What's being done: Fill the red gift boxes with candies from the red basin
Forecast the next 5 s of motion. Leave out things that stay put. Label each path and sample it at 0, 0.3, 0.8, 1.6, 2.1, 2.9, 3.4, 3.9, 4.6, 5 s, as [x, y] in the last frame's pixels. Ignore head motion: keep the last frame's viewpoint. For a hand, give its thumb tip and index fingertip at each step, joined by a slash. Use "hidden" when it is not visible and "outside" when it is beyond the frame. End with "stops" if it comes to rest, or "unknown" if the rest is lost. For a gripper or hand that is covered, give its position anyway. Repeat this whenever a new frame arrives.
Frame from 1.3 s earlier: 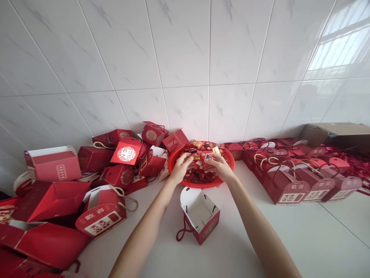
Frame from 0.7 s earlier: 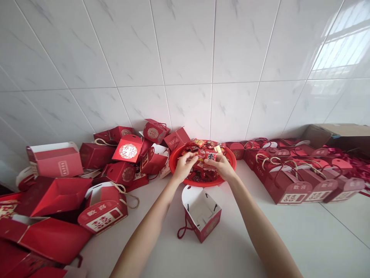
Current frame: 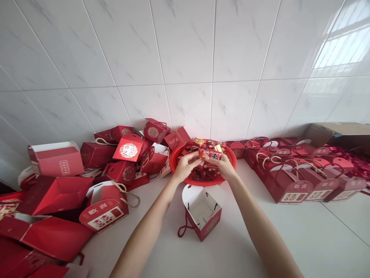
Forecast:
left hand: [204, 161]/[205, 154] [203, 159]/[202, 152] [202, 161]/[202, 154] [200, 159]/[198, 153] [202, 158]/[201, 155] [201, 157]/[203, 156] [203, 181]/[211, 180] [215, 179]/[213, 177] [209, 182]/[206, 184] [211, 180]/[208, 183]
right hand: [204, 157]/[205, 157] [205, 157]/[207, 156] [204, 160]/[206, 158] [205, 157]/[205, 153] [207, 154]/[207, 152] [207, 155]/[208, 154] [212, 151]/[213, 149] stops

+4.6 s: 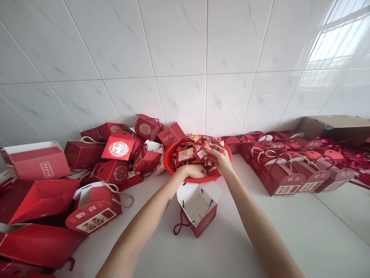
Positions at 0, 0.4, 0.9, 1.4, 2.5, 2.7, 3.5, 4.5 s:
bunch of red candy packets: [212, 150] [212, 150] [213, 150] [213, 150] [211, 150] [210, 153] [202, 177] [206, 162]
red candy packet with white dots: hidden hidden hidden [198, 169] [185, 150] [185, 153] [179, 167] [187, 167]
red candy packet with pale label: hidden hidden hidden hidden [200, 156] [198, 160] [203, 196] [195, 214]
left hand: [205, 179]/[202, 181] [207, 177]/[204, 180] [206, 172]/[207, 176] [206, 177]/[208, 173] [192, 150]/[193, 149] [191, 153]/[193, 149] [184, 166]/[185, 162] [192, 169]/[193, 166]
right hand: [206, 147]/[207, 145] [206, 147]/[207, 145] [208, 146]/[209, 145] [207, 147]/[209, 145] [205, 148]/[205, 147] [203, 151]/[201, 150] [198, 190]/[191, 187] [193, 173]/[190, 163]

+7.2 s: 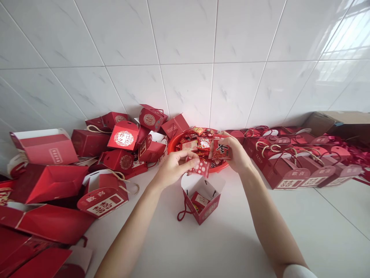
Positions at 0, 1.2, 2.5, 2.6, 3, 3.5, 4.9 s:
small red gift box with cord handles: [202, 198] [200, 201] [202, 205] [204, 203] [206, 205] [208, 206] [213, 207]
bunch of red candy packets: hidden [199, 194] [204, 206] [204, 206] hidden hidden hidden
left hand: [201, 160]/[199, 161] [182, 203]/[188, 186] [186, 223]/[192, 198] [189, 219]/[192, 199] [200, 196]/[203, 183] [204, 202]/[201, 193] [210, 206]/[213, 194]

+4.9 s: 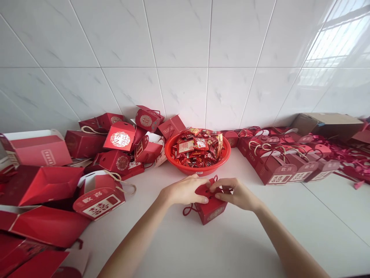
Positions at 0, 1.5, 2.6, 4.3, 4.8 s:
small red gift box with cord handles: [210, 202] [212, 193] [226, 193] hidden [327, 171]
left hand: [207, 202]/[210, 191] [217, 180]/[216, 160] [223, 198]/[225, 178] [226, 200]/[223, 202] [226, 201]/[223, 202]
right hand: [215, 194]/[212, 191] [208, 170]/[209, 168] [223, 176]/[223, 170] unknown

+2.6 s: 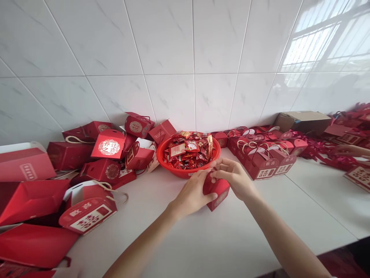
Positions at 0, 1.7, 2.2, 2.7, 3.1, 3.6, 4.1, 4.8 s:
small red gift box with cord handles: [216, 191] hidden [300, 162] stops
red gift box with rounded flaps and white label: [162, 132] [162, 132] [162, 132] [162, 132] [162, 132] [163, 131] [159, 132] [173, 183]
left hand: [215, 196]/[216, 177] [218, 198]/[216, 200] [219, 199]/[216, 201] [220, 204]/[220, 203] [182, 148]/[184, 149] [170, 123]/[170, 126] [153, 134]/[158, 128] [159, 177]/[173, 168]

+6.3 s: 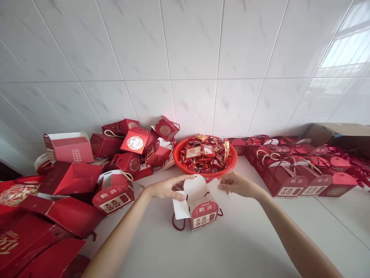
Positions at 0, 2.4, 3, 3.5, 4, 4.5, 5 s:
red and white candy packet: hidden [192, 147] [190, 148] [193, 156] [198, 162] stops
left hand: [186, 200]/[196, 179] [187, 166]/[194, 155] [192, 151]/[189, 157] [191, 149]/[189, 158] [193, 153]/[196, 155] [192, 165]/[192, 166] [197, 156]/[197, 150]
right hand: [215, 187]/[226, 190] [208, 163]/[210, 165] [208, 163]/[210, 166] [207, 163]/[208, 165] stops

